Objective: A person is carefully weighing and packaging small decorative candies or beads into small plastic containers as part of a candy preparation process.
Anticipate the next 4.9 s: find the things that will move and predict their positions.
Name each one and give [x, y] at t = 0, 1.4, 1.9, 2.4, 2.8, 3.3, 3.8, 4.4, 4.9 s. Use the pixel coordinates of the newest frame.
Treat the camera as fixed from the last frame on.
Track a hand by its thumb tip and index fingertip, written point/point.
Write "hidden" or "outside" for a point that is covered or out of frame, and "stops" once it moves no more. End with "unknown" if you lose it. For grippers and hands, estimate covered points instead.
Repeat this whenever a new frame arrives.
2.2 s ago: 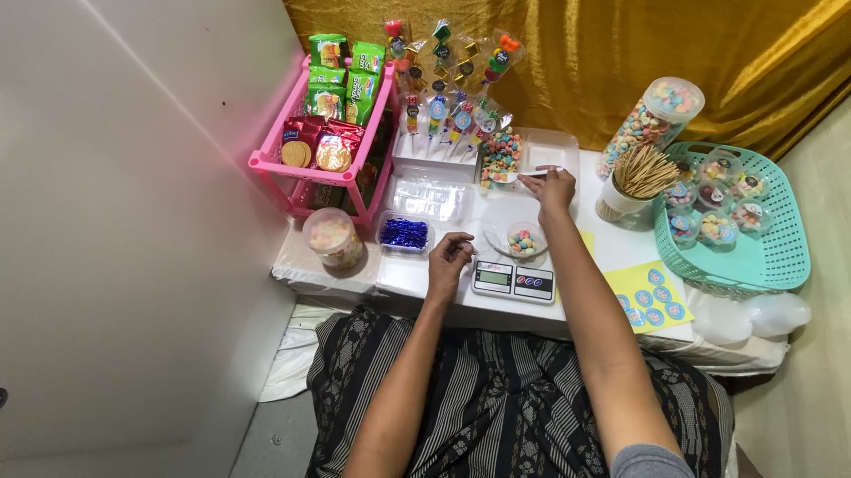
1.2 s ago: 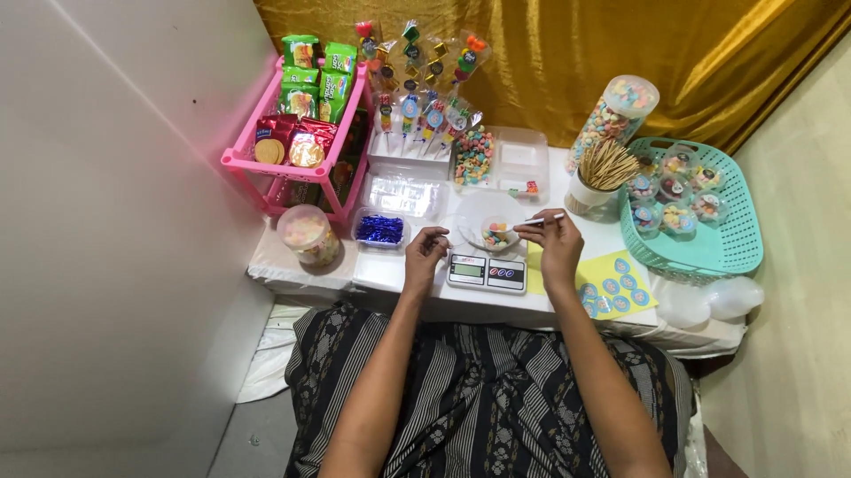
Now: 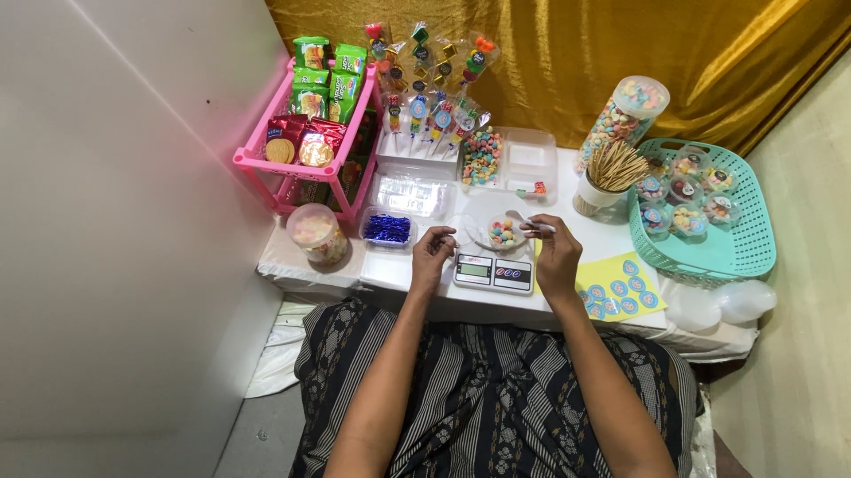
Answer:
white plastic spoon: [528, 222] [502, 168] [494, 174] [508, 172] [540, 195] [533, 228] [521, 234] stops
right hand: [547, 220]/[531, 220] [514, 158]/[502, 167] [522, 167]/[509, 171] [541, 168]/[526, 170] [580, 189]/[561, 189] [551, 221]/[538, 223] [530, 231]/[525, 229] [528, 233]/[524, 232] [528, 242]/[522, 239]

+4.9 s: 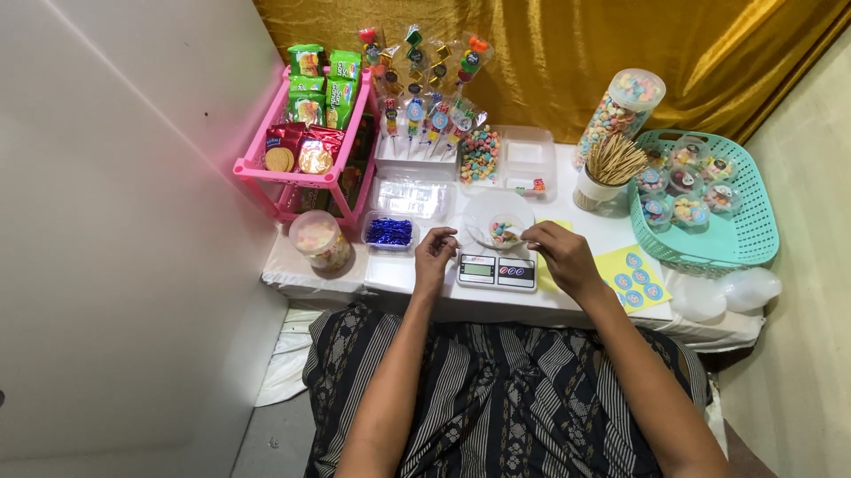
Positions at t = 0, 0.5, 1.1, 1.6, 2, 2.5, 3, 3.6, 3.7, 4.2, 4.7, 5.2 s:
white plastic spoon: [517, 238] [518, 238] [529, 237] [527, 238] [523, 240] [532, 241] [535, 242] [533, 244] [532, 243] [531, 202] [497, 171] [501, 168]
right hand: [528, 240]/[521, 237] [524, 243]/[518, 240] [544, 244]/[531, 239] [546, 247]/[532, 241] [541, 249]/[529, 245] [556, 245]/[543, 246] [558, 250]/[547, 251] [556, 245]/[544, 247] [553, 244]/[544, 246] [551, 195]/[539, 205] [513, 153]/[504, 161] [530, 160]/[517, 160]

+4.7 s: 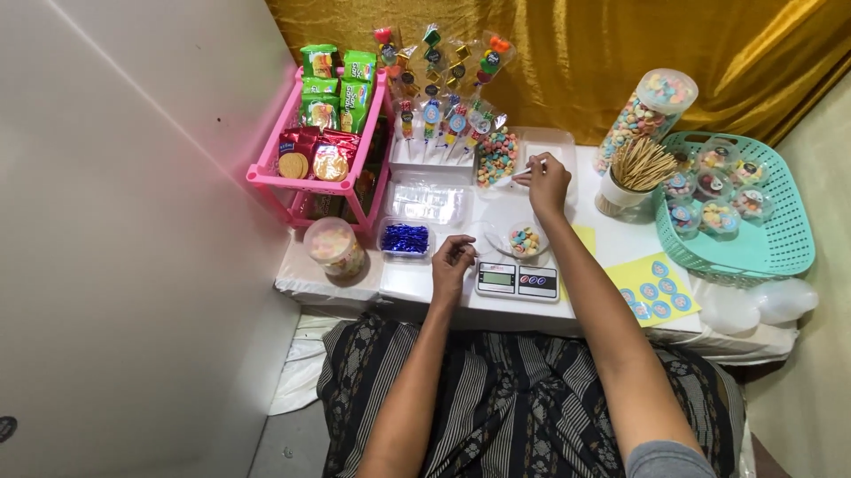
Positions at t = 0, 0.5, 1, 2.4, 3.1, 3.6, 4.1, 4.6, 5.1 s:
white plastic spoon: [516, 177] [519, 172] [542, 184] [548, 249] [553, 197] [516, 176] [520, 176] [539, 188] [559, 230]
right hand: [533, 158]/[524, 166] [550, 165]/[536, 164] [581, 180]/[565, 177] [575, 241]/[556, 244] [582, 188]/[563, 191] [526, 177]/[520, 175] [540, 183]/[532, 175] [557, 192]/[547, 181] [591, 234]/[577, 222]

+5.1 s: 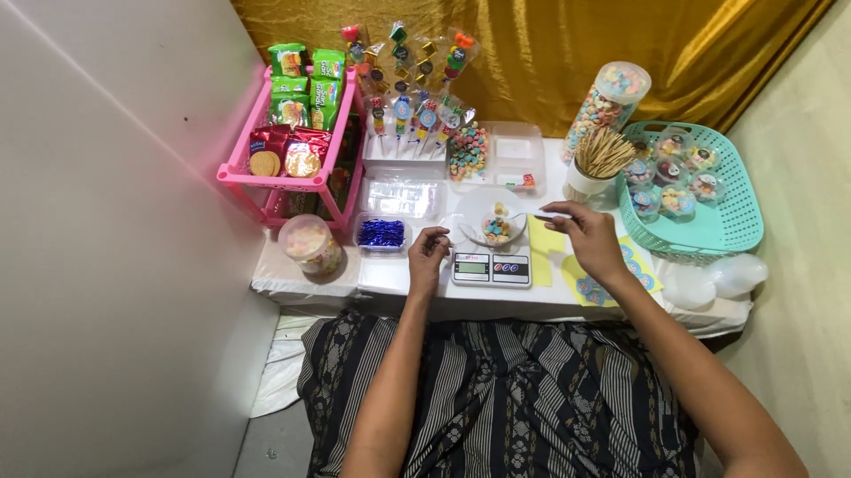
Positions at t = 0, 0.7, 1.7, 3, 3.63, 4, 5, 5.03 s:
white plastic spoon: [529, 216] [525, 224] [512, 236] [510, 170] [485, 170] [483, 168] [535, 220] [534, 221]
right hand: [559, 219]/[545, 208] [557, 232]/[541, 222] [548, 237]/[523, 238] [530, 171]/[517, 166] [503, 168]/[499, 165] [499, 167]/[493, 162] [569, 218]/[559, 211] [568, 221]/[558, 213]

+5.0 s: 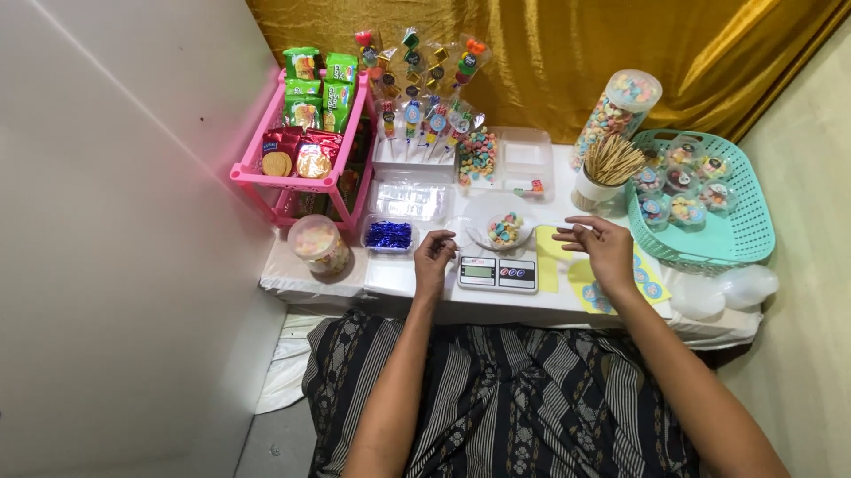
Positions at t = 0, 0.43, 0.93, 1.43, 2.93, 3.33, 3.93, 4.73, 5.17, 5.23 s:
white plastic spoon: [543, 226] [529, 227] [525, 230] [526, 233] [514, 231] [516, 233] [512, 241] [514, 234] [528, 231] [526, 230]
right hand: [577, 226]/[567, 218] [552, 233]/[544, 227] [551, 230]/[535, 227] [552, 232]/[537, 233] [536, 226]/[522, 230] [536, 229]/[521, 234] [514, 242]/[508, 238] [528, 226]/[515, 234] [539, 222]/[525, 228] [539, 223]/[524, 229]

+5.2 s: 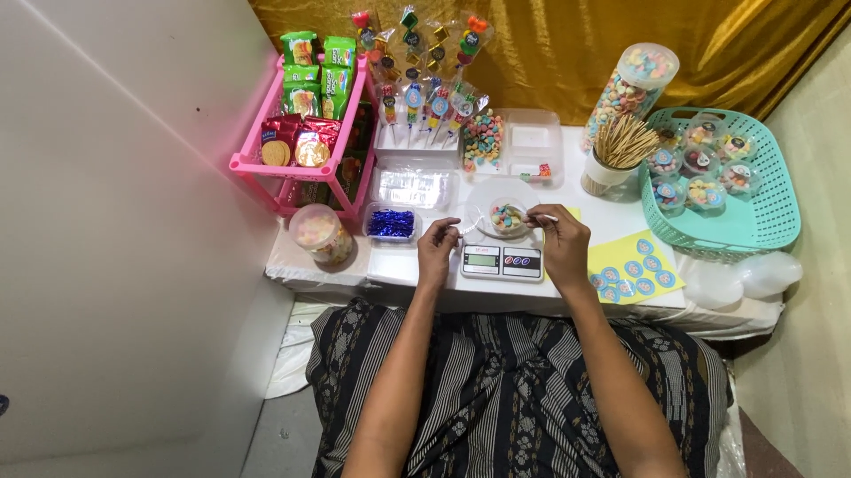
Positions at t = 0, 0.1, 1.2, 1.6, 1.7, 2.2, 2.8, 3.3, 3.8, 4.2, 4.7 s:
white plastic spoon: [531, 218] [528, 217] [491, 163] [493, 156] [493, 154] [491, 154] [506, 159] [549, 201] [531, 202] stops
right hand: [541, 209]/[527, 215] [541, 209]/[527, 216] [511, 154]/[502, 156] [511, 152]/[505, 152] [511, 151]/[506, 151] [513, 150]/[508, 150] [528, 153]/[517, 155] [576, 187]/[563, 192] [539, 185]/[536, 193] [544, 179]/[544, 188] [541, 175]/[537, 189]

